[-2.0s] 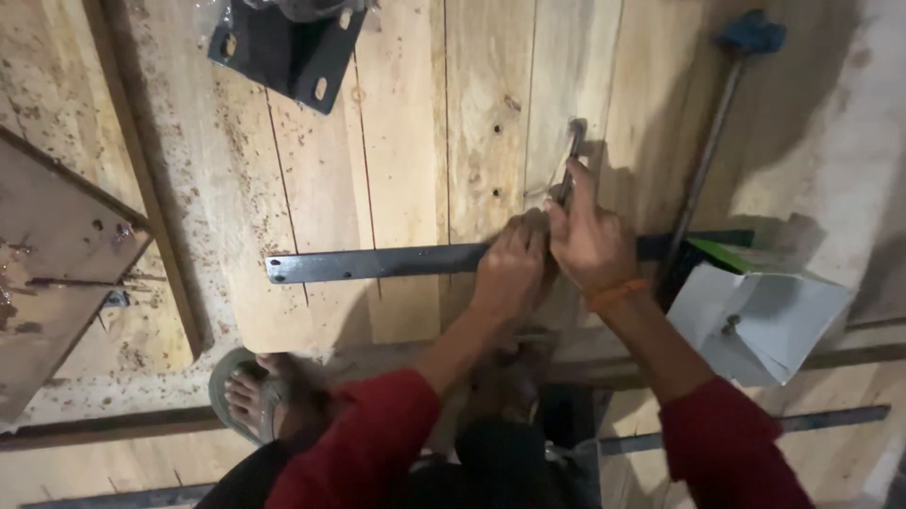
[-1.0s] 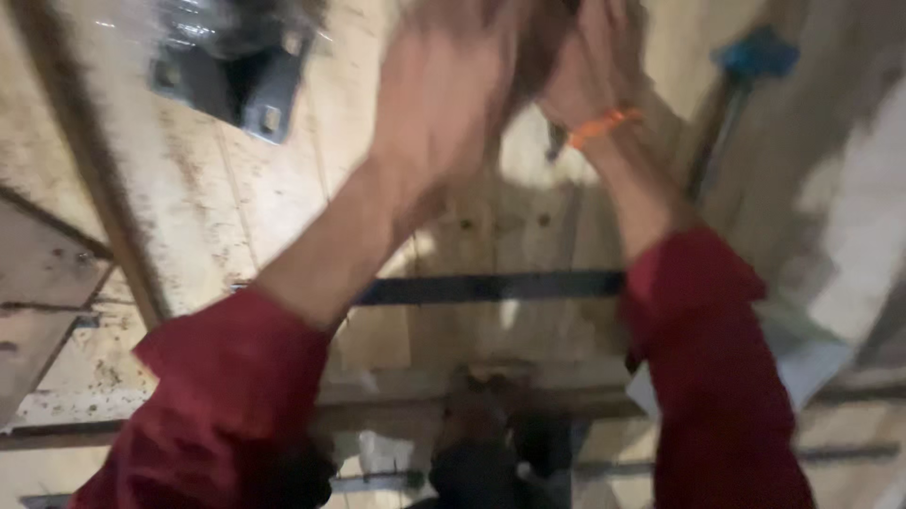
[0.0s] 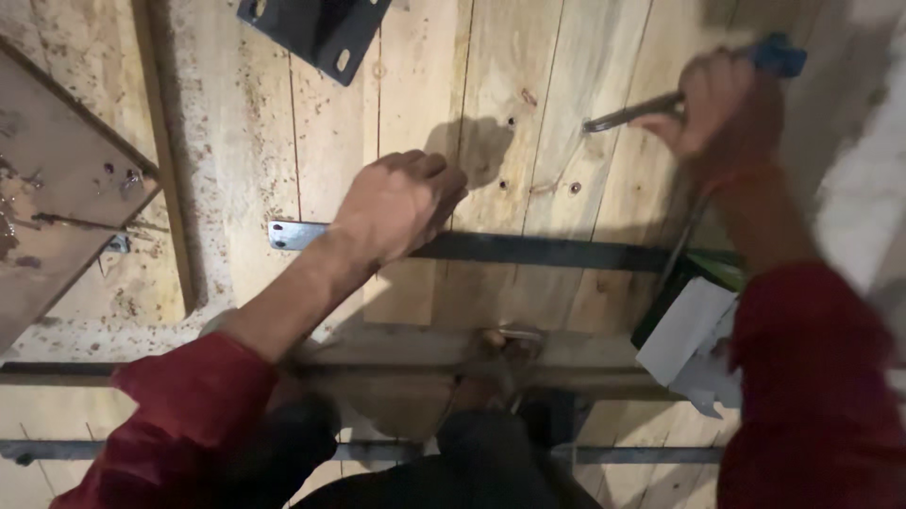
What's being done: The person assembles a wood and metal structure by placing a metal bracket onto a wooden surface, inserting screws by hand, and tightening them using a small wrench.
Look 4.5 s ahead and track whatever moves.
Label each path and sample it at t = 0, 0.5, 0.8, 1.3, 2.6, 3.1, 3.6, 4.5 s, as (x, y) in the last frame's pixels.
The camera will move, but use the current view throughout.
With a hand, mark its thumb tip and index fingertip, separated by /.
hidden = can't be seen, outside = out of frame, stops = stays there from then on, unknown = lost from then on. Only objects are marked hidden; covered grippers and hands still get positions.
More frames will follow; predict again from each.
L-shaped metal hex key: (644, 109) (591, 177) (559, 201) (573, 187) hidden hidden hidden (644, 140)
left hand: (456, 196)/(451, 188) (448, 293)/(468, 254) (514, 276)/(516, 235) (551, 260)/(547, 238) unknown
right hand: (639, 134)/(687, 90) (601, 213)/(613, 173) (559, 227)/(567, 211) (562, 214)/(570, 206) (568, 34)/(570, 11) unknown

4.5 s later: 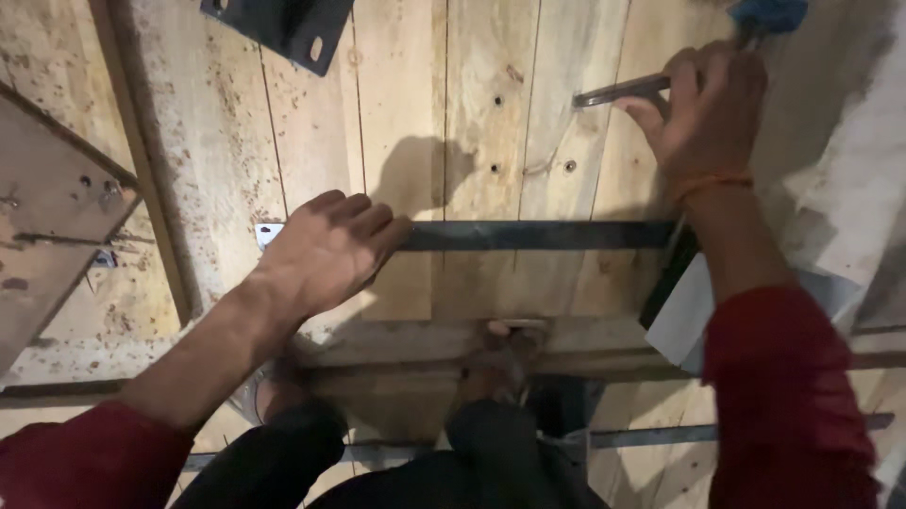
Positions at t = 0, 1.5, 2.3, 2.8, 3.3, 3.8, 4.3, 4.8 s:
L-shaped metal hex key: (637, 88) (611, 182) (590, 202) (562, 212) (532, 186) (553, 122) (572, 62) (599, 93)
left hand: (384, 243)/(398, 220) (382, 300)/(418, 279) (386, 309)/(420, 293) (528, 297)/(524, 275) (455, 256)/(465, 225) outside (472, 4)/outside (411, 113)/(417, 95)
right hand: (635, 110)/(686, 62) (622, 198)/(604, 172) (595, 244)/(602, 241) (548, 229)/(559, 252) (508, 220)/(507, 204) (509, 73)/(494, 43) (562, 49)/(549, 20) (615, 39)/(624, 18)

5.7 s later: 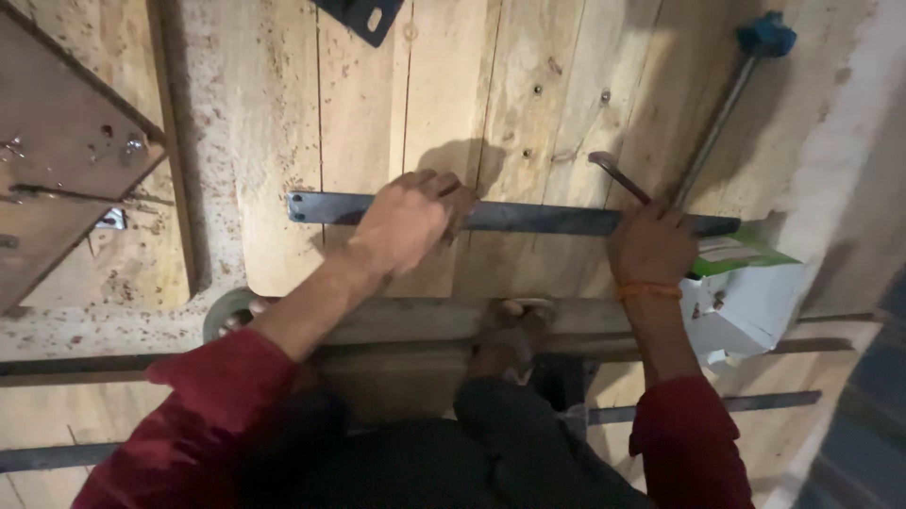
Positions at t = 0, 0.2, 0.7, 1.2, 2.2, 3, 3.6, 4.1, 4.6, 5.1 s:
L-shaped metal hex key: (630, 187) (602, 200) (588, 202) (577, 183) (616, 79) (625, 89) (648, 134) (637, 156) (638, 170) (623, 172)
left hand: (438, 229)/(467, 197) (476, 263)/(490, 240) (577, 286)/(575, 260) (518, 279)/(512, 245) unknown
right hand: (631, 206)/(657, 207) (601, 231)/(615, 241) (580, 244)/(593, 258) (555, 236)/(547, 221) (587, 25)/outside (640, 103)/(639, 37) (653, 149)/(700, 118) (636, 164)/(679, 164) (638, 187)/(663, 212) (619, 224)/(631, 199)

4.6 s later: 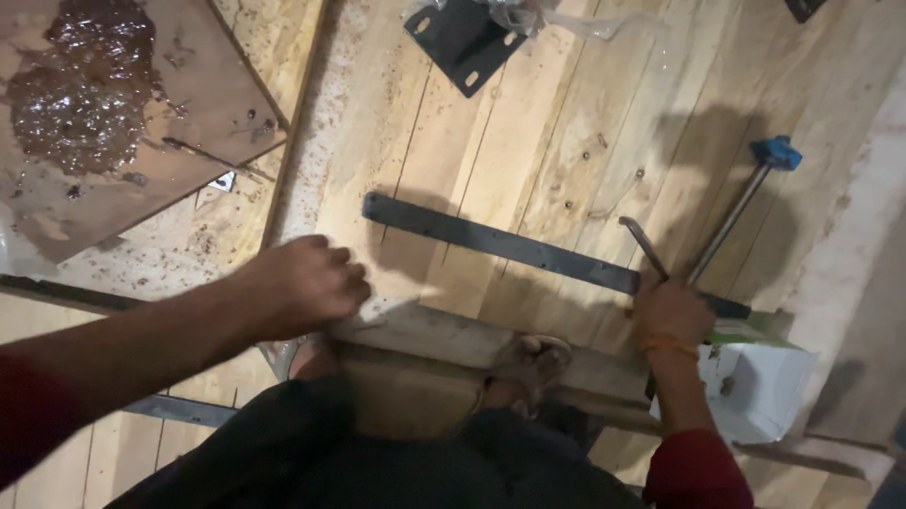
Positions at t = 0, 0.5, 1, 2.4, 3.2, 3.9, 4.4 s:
L-shaped metal hex key: (648, 252) (635, 250) (645, 257) (373, 262) (118, 322) (39, 296) (34, 355)
green and white cardboard box: (743, 379) (743, 379) (743, 379) (743, 379) (769, 319) (288, 43) outside
left hand: (334, 302)/(360, 286) (323, 369)/(357, 336) (349, 373)/(370, 342) (390, 285)/(395, 292) (156, 328)/(176, 331) (73, 311)/(97, 295) (78, 362)/(104, 351)
right hand: (647, 266)/(669, 294) (627, 296)/(640, 275) (653, 281)/(656, 271) (700, 282)/(713, 260) (738, 323)/(751, 288) (463, 144)/(464, 126) outside

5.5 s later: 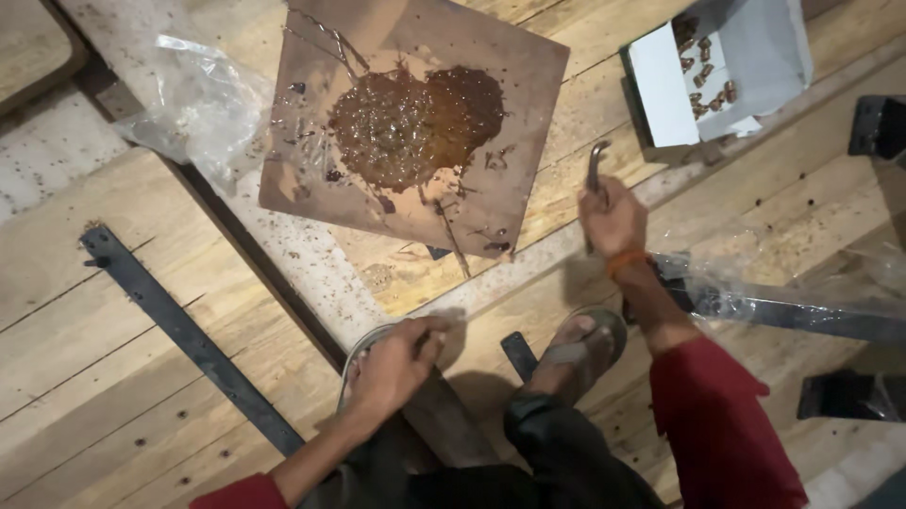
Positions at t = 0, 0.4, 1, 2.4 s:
L-shaped metal hex key: (592, 191) (619, 163) stops
brown square tile with glue: (413, 124) (413, 124) (413, 124) (469, 113)
thin glue-coated stick: (452, 238) (452, 238) (481, 223) (516, 180)
left hand: (439, 342)/(441, 325) (424, 317)/(422, 304) (418, 303)/(416, 294) (349, 253)/(347, 237)
right hand: (584, 192)/(582, 187) (532, 226)/(531, 212) (491, 255)/(496, 237) (539, 207)/(522, 204)

